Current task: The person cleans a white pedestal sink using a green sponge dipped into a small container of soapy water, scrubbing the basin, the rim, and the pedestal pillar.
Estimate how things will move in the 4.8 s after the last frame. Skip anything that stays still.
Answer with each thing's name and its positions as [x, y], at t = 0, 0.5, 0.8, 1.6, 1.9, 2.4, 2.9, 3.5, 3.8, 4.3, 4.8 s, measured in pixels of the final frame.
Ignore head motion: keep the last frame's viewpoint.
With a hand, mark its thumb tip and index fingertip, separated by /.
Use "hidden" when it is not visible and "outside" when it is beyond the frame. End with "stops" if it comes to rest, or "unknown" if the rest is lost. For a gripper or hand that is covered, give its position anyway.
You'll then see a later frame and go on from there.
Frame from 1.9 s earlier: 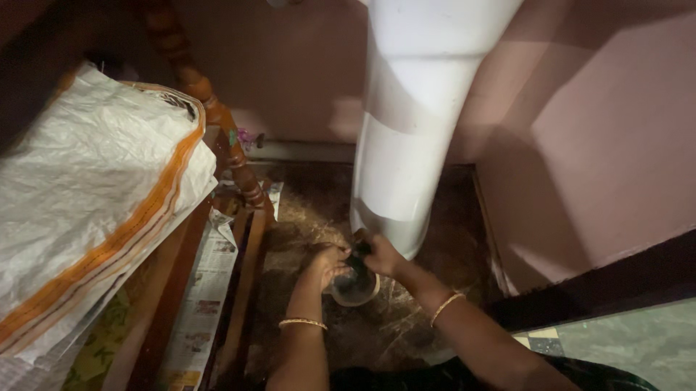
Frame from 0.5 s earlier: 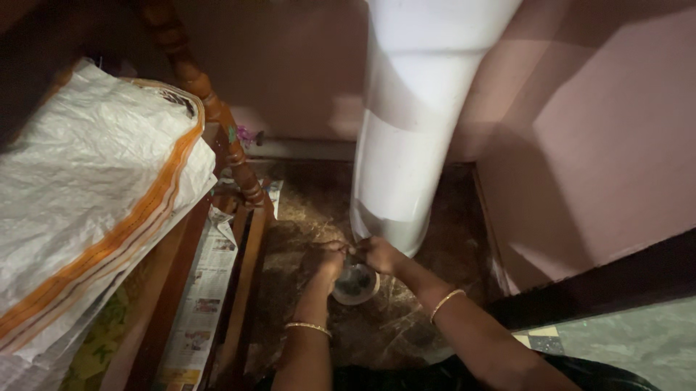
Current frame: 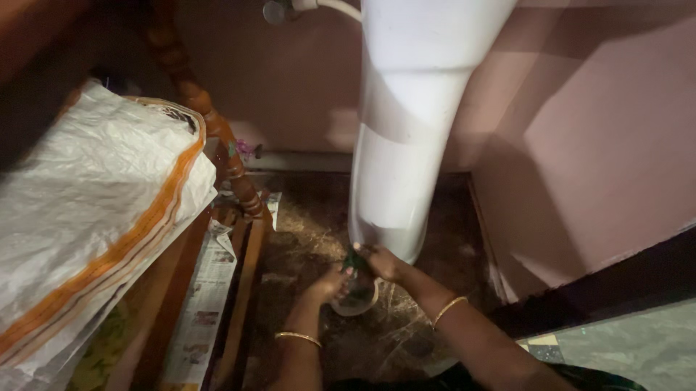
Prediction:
green scouring sponge: [355, 267] [351, 276] [358, 267] [355, 261] [354, 260] [349, 250] [353, 261] [351, 270] [349, 270] [343, 259] [304, 243]
left hand: [351, 270]/[348, 271] [352, 266]/[349, 282] [358, 283]/[348, 276] [342, 263]/[341, 263] [342, 262]/[340, 261] [348, 261]/[342, 251] [351, 280]/[345, 275] [343, 272]/[336, 279] [341, 270]/[340, 273] [338, 275]/[337, 259] [297, 237]/[295, 230]
right hand: [361, 249]/[354, 258] [358, 266]/[355, 254] [362, 267]/[372, 266] [360, 268]/[361, 269] [364, 267]/[365, 262] [356, 267]/[353, 238] [359, 266]/[363, 266] [354, 280]/[356, 270] [358, 278]/[361, 272] [356, 290]/[351, 264] [321, 287]/[318, 271]

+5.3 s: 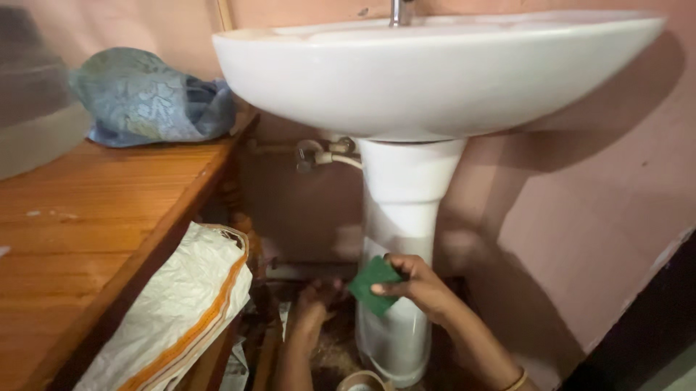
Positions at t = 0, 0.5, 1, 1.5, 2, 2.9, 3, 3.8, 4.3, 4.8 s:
green scouring sponge: [375, 286] [383, 256] [255, 147] [340, 53] [470, 60] [446, 136] [386, 128] [368, 106] [573, 90] [598, 75]
left hand: [345, 305]/[335, 299] [369, 268]/[373, 259] [254, 151]/[246, 144] [380, 87]/[336, 53] [504, 113]/[508, 66] [455, 164]/[476, 136] [427, 161]/[414, 130] [434, 154]/[388, 117] [571, 168]/[614, 125] [555, 144]/[595, 107]
right hand: [371, 295]/[373, 284] [375, 257]/[378, 246] [418, 242]/[420, 218] [438, 223]/[444, 183] [475, 210]/[473, 179] [546, 198]/[543, 163] [527, 202]/[525, 166] [506, 208]/[502, 173] [434, 229]/[436, 204] [452, 231]/[449, 212]

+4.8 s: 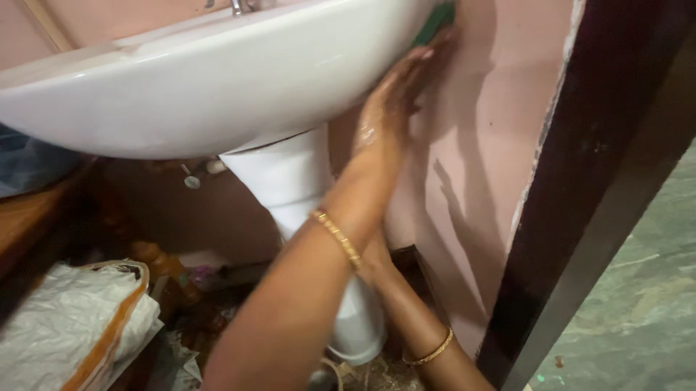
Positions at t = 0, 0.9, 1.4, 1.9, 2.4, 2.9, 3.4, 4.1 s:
green scouring sponge: [435, 26] [257, 150] [229, 139] [76, 151] [196, 155] [211, 159] [209, 181] [234, 144]
left hand: [416, 108]/[441, 62] [308, 187]/[278, 148] [310, 179]/[261, 131] [154, 176]/[77, 161] [142, 183]/[196, 132] [202, 164]/[204, 168] [194, 185]/[200, 179] [218, 141]/[235, 134]
right hand: [335, 217]/[336, 195] [325, 214]/[323, 197] [319, 217]/[320, 208] [300, 229]/[302, 220] [295, 228]/[297, 221] [301, 223]/[303, 220] [303, 227]/[308, 192] [300, 247]/[306, 193]

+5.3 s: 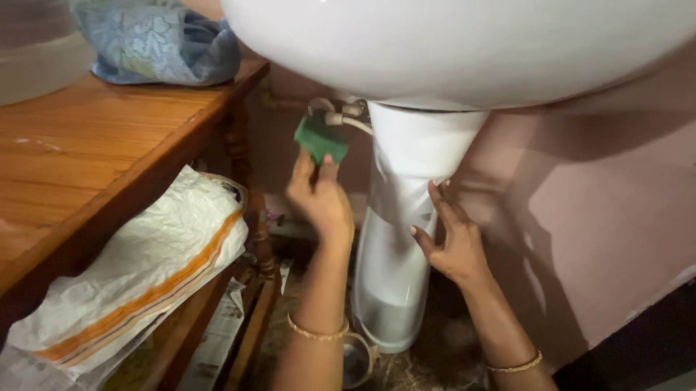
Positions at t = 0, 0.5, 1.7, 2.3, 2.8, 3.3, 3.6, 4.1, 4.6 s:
green scouring sponge: [321, 139] [395, 188] [402, 133] [384, 154] [372, 167] [369, 105] [380, 119] [428, 144] [446, 147]
left hand: [331, 161]/[315, 138] [396, 204]/[389, 182] [343, 215]/[346, 205] [334, 214]/[341, 212] [342, 209]/[348, 205] [342, 209]/[351, 217] [356, 208]/[358, 191] [381, 228]/[378, 199] [387, 244]/[378, 215]
right hand: [413, 231]/[434, 181] [419, 232]/[437, 188] [402, 162]/[379, 143] [361, 146]/[357, 113] [365, 223]/[365, 188] [354, 171]/[360, 127] [363, 180]/[368, 127] [396, 200]/[415, 150] [403, 199]/[449, 148]

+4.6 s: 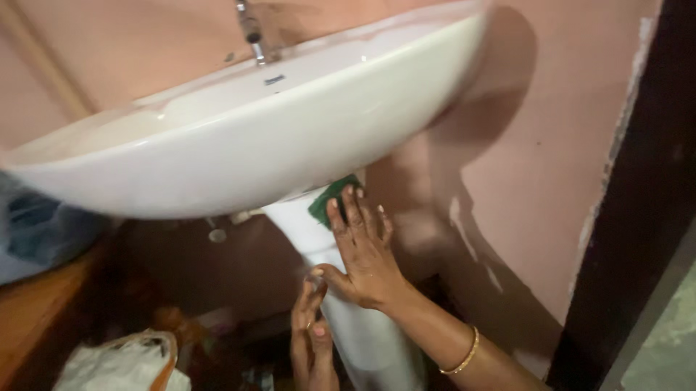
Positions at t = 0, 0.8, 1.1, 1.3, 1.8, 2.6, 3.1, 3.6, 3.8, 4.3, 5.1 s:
green scouring sponge: [334, 202] [366, 172] [365, 192] [362, 208] [367, 225] [366, 225] [356, 211] [339, 211] [335, 214] [330, 223] [319, 265]
left hand: [318, 322]/[308, 288] [318, 322]/[314, 287] [311, 319]/[303, 286] [310, 319]/[304, 286] [311, 324]/[307, 290] [299, 326]/[297, 286] [267, 326]/[272, 285] [230, 327]/[249, 287] [228, 327]/[247, 286] [234, 326]/[251, 287] [243, 321]/[252, 287]
right hand: [317, 268]/[337, 201] [380, 177]/[381, 161] [380, 202]/[377, 188] [380, 217]/[375, 201] [374, 225]/[368, 217] [370, 238]/[371, 220] [359, 229]/[363, 197] [340, 233]/[336, 201] [330, 239]/[329, 207] [333, 250]/[314, 223] [341, 286]/[312, 267]

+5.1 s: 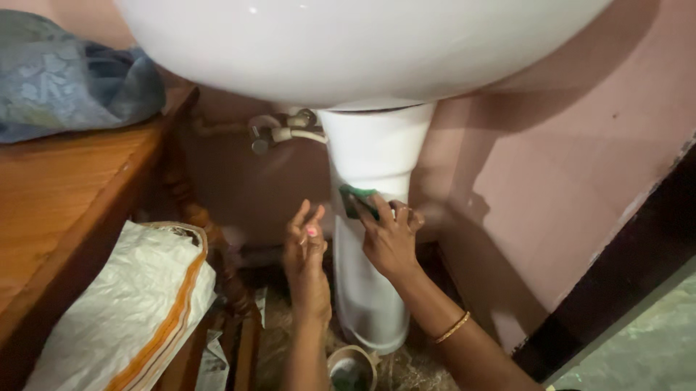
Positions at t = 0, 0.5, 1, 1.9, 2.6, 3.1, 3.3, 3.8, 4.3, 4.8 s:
green scouring sponge: [359, 202] [377, 224] [400, 174] [362, 244] [332, 137] [354, 182] [359, 197] [335, 225] [332, 171] [361, 242]
left hand: [308, 226]/[305, 203] [328, 223]/[325, 210] [333, 224]/[329, 213] [355, 243]/[357, 235] [332, 144]/[326, 125] [356, 192]/[341, 167] [362, 210]/[349, 181] [339, 229]/[332, 212] [333, 176]/[328, 158] [360, 259]/[354, 235]
right hand: [376, 227]/[353, 202] [397, 225]/[389, 212] [421, 186]/[400, 156] [362, 247]/[359, 235] [396, 229]/[419, 201] [396, 233]/[416, 202] [396, 232]/[416, 200] [394, 230]/[415, 198] [394, 234]/[418, 207] [397, 232]/[416, 197]

